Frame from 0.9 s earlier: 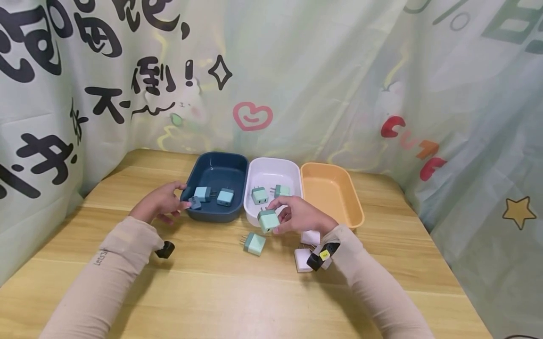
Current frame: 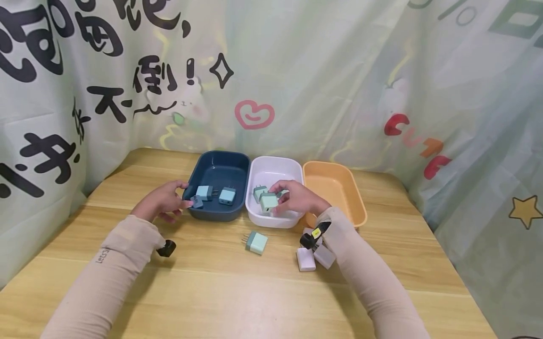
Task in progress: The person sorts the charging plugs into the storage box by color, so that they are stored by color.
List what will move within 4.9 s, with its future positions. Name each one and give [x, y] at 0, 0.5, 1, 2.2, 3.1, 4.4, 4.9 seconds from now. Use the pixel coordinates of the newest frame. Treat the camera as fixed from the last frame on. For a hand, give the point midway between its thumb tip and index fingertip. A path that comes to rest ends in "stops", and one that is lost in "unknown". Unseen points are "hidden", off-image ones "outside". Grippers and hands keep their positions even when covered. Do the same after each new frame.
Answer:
mint green charging plug: [269, 202] [269, 194] [270, 189] [267, 182] [267, 179] stops
right hand: [274, 203] [274, 196] [276, 191] [273, 182] [275, 178] [281, 199] [278, 216]

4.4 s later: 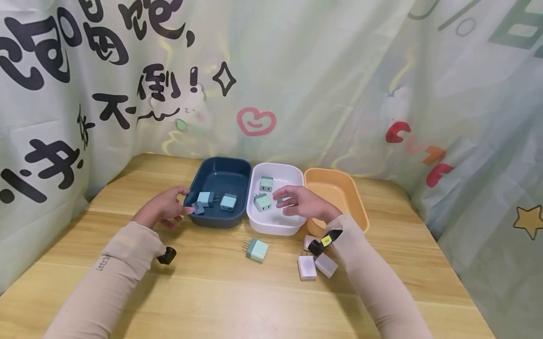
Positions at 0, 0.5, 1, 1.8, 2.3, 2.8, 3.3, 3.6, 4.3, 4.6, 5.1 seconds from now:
mint green charging plug: [257, 250] [257, 250] [257, 250] [255, 254] [255, 259] [255, 253] [256, 246] [257, 240] [258, 226] [259, 221] [262, 215]
right hand: [282, 206] [279, 223] [274, 242] [260, 256] [260, 262] [261, 256] [262, 249] [263, 244] [264, 229] [265, 224] [269, 217]

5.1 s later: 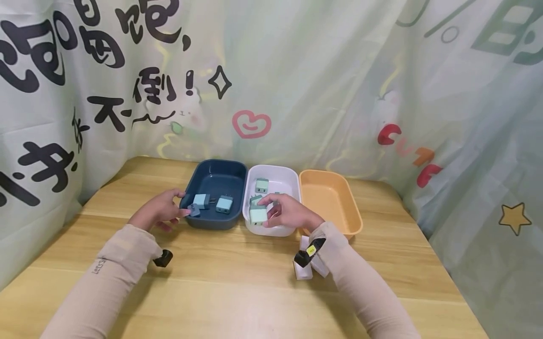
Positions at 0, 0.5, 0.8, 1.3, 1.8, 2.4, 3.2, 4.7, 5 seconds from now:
mint green charging plug: [258, 216] [259, 208] [262, 204] [265, 203] [267, 202] [267, 203] [271, 204] [276, 215] [276, 215]
right hand: [265, 217] [266, 211] [268, 207] [272, 203] [274, 203] [275, 203] [278, 205] [317, 233] [326, 251]

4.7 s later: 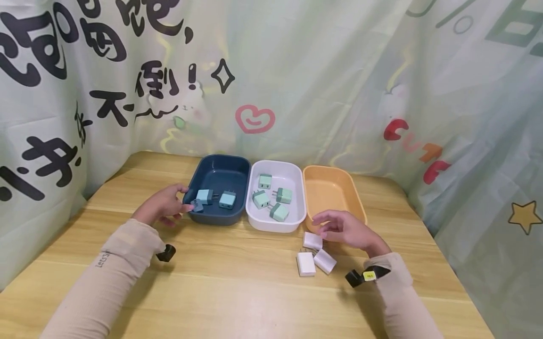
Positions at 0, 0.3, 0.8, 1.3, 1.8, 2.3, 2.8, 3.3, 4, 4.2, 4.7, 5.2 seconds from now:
white charging plug: [325, 261] [325, 261] [324, 262] [324, 266] [325, 261] [327, 252] [326, 248] [328, 239] [330, 223] [330, 220] [329, 214] [327, 208]
right hand: [321, 230] [330, 249] [332, 262] [330, 268] [333, 265] [334, 256] [333, 252] [336, 244] [338, 227] [338, 224] [336, 217] [335, 212]

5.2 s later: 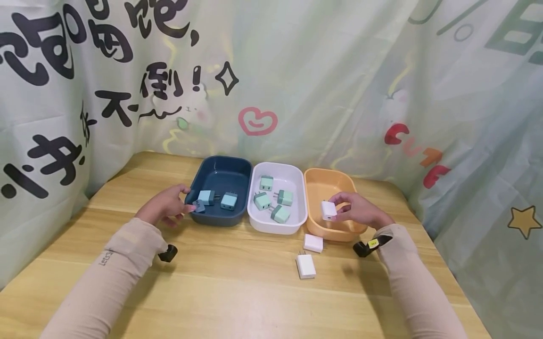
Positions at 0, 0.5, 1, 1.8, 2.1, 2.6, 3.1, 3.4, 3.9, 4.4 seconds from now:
white charging plug: [328, 210] [327, 207] [325, 202] [321, 196] [318, 194] [316, 191] [316, 190] [316, 189] [314, 197] [314, 197]
right hand: [336, 214] [333, 211] [332, 207] [327, 199] [325, 197] [322, 195] [322, 194] [323, 193] [326, 190] [328, 192]

